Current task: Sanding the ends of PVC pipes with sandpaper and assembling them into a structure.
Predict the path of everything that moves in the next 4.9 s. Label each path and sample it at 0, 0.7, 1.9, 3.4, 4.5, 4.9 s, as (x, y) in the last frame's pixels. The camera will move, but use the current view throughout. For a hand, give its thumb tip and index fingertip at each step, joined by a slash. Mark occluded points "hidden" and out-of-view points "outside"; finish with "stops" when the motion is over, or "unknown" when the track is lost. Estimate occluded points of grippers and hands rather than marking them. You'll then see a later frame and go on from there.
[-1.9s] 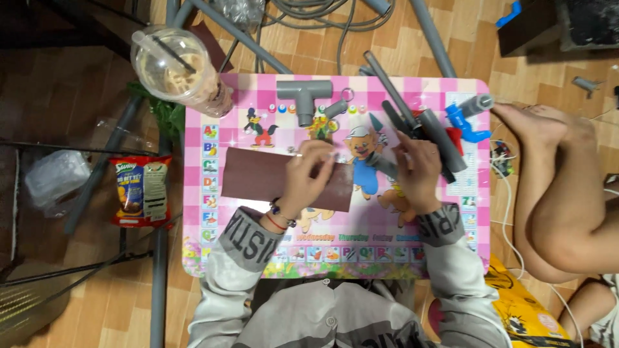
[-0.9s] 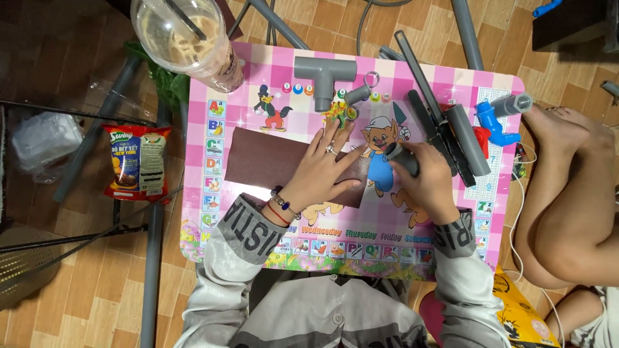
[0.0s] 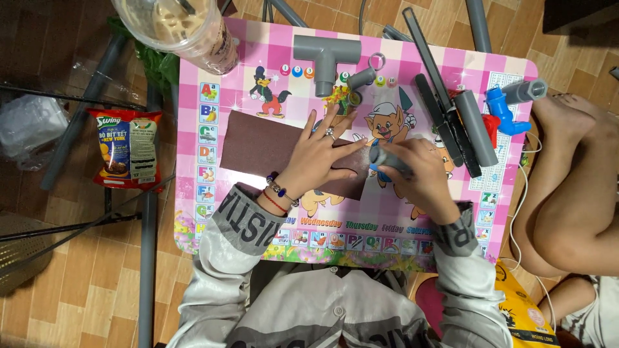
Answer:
short gray PVC pipe with flared end: (393, 162) (386, 158) (394, 156) (389, 159) (394, 154) (428, 153)
left hand: (355, 175)/(365, 143) (353, 178)/(363, 142) (357, 175)/(361, 136) (363, 184)/(365, 134) stops
right hand: (377, 166)/(380, 141) (366, 166)/(365, 145) (361, 164)/(367, 140) (362, 170)/(365, 145) (362, 163)/(365, 143) (461, 136)/(429, 117)

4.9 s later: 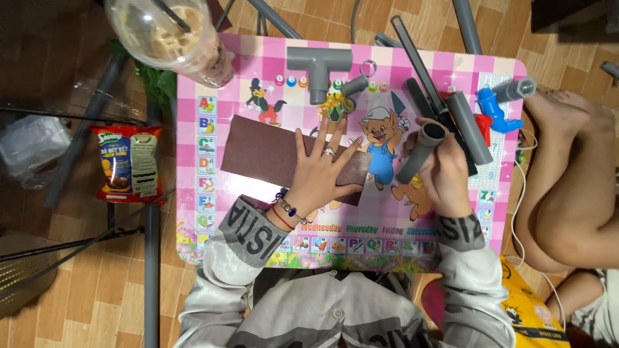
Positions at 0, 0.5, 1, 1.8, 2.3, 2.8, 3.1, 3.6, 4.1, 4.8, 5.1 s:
short gray PVC pipe with flared end: (420, 154) (411, 167) (406, 170) (415, 169) (415, 167) (414, 167) (414, 166) (413, 169) (413, 167) (395, 157) (397, 168)
right hand: (450, 136)/(419, 118) (440, 133)/(399, 128) (417, 133)/(396, 131) (449, 138)/(404, 127) (446, 131)/(412, 127) (430, 137)/(413, 131) (430, 141)/(411, 134) (429, 136)/(400, 138) (427, 131)/(395, 141) (367, 165)/(373, 140) (371, 173)/(371, 156)

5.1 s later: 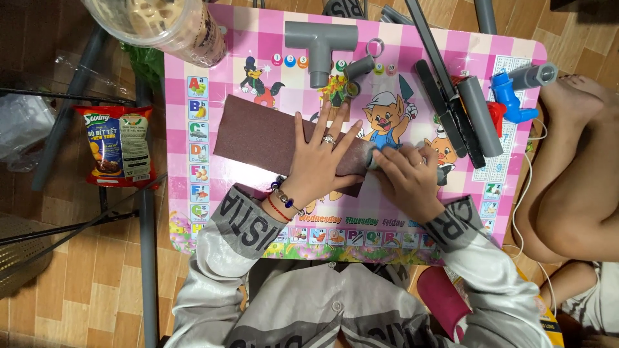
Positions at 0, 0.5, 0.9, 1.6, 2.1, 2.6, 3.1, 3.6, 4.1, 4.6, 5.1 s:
short gray PVC pipe with flared end: (399, 160) (400, 148) (397, 158) (414, 152) (409, 170) (394, 148) (400, 167) (403, 170) (397, 155) (396, 171) (415, 186)
left hand: (361, 179)/(361, 121) (361, 178)/(362, 121) (362, 179)/(363, 121) (367, 177)/(364, 120) (365, 175)/(361, 120) (368, 179)/(364, 119) (368, 180)/(365, 120) (369, 180)/(364, 121) (369, 182)/(365, 121) (368, 185)/(366, 122) (373, 183)/(367, 121)
right hand: (371, 166)/(372, 148) (377, 146)/(376, 137) (379, 161)/(373, 153) (421, 128)/(416, 117) (422, 132)/(403, 130) (368, 149)/(374, 121) (374, 161)/(372, 140) (372, 163)/(373, 142) (377, 143)/(374, 138) (377, 164)/(373, 148) (422, 141)/(404, 148)

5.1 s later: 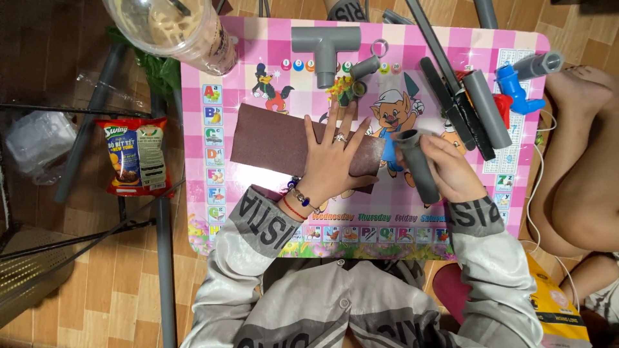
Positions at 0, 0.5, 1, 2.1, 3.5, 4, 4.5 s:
short gray PVC pipe with flared end: (418, 167) (420, 143) (425, 144) (468, 114) (417, 153) stops
brown sandpaper sheet: (306, 148) (307, 148) (306, 148) (304, 151) (280, 171) stops
left hand: (380, 178)/(371, 117) (377, 180)/(369, 117) (377, 178)/(367, 118) (374, 175)/(359, 113) (421, 119)/(458, 102) (516, 242)/(544, 189) (414, 239)/(413, 237)
right hand: (425, 134)/(408, 142) (400, 143)/(408, 118) (417, 172)/(443, 143) (449, 129)/(471, 99) (445, 4)/outside unknown

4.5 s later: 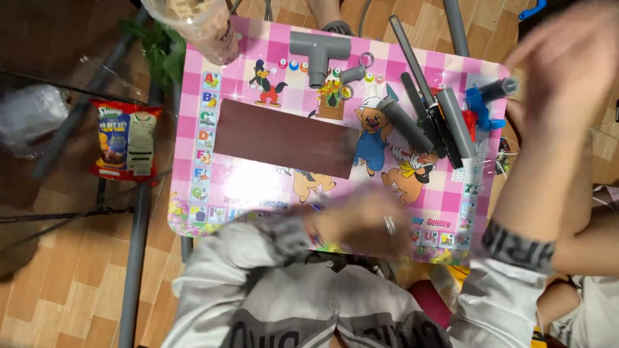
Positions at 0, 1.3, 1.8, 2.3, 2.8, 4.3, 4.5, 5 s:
short gray PVC pipe with flared end: (404, 125) (384, 141) (384, 142) (386, 142) (380, 158) (400, 143) (401, 148) (400, 152)
brown sandpaper sheet: (285, 138) (294, 129) (295, 130) (293, 132) (293, 132) (300, 135) (303, 136) (307, 136)
left hand: (399, 231)/(398, 229) (351, 175)/(341, 149) (349, 176)/(340, 149) (348, 177)/(337, 153) (349, 177)/(337, 153) (356, 183)/(363, 129) stops
right hand: (509, 75)/(518, 81) (373, 156)/(377, 135) (368, 155)/(373, 135) (367, 156)/(375, 135) (361, 168)/(366, 151) (373, 154)/(379, 130) (369, 155)/(371, 134) (367, 161)/(368, 138)

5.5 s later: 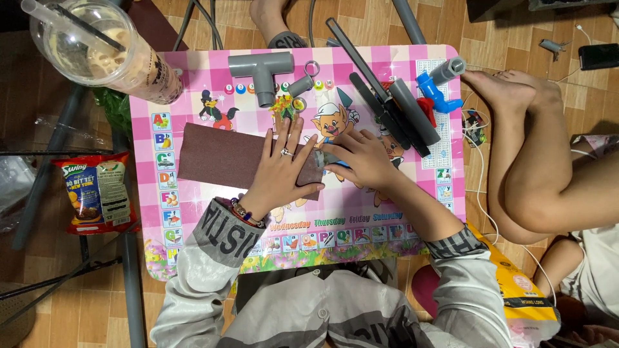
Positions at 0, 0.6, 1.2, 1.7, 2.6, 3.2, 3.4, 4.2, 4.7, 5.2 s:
short gray PVC pipe with flared end: (341, 158) (342, 157) (363, 150) (346, 157) (345, 152) (346, 149) (345, 161) (345, 160) (359, 125) (369, 164)
right hand: (325, 167)/(322, 147) (329, 164)/(326, 145) (363, 132)/(348, 139) (324, 164)/(325, 146) (328, 156)/(331, 147) (330, 157)/(332, 146) (333, 160)/(328, 152) (329, 162)/(328, 154) (347, 131)/(351, 118) (368, 136)/(354, 137)

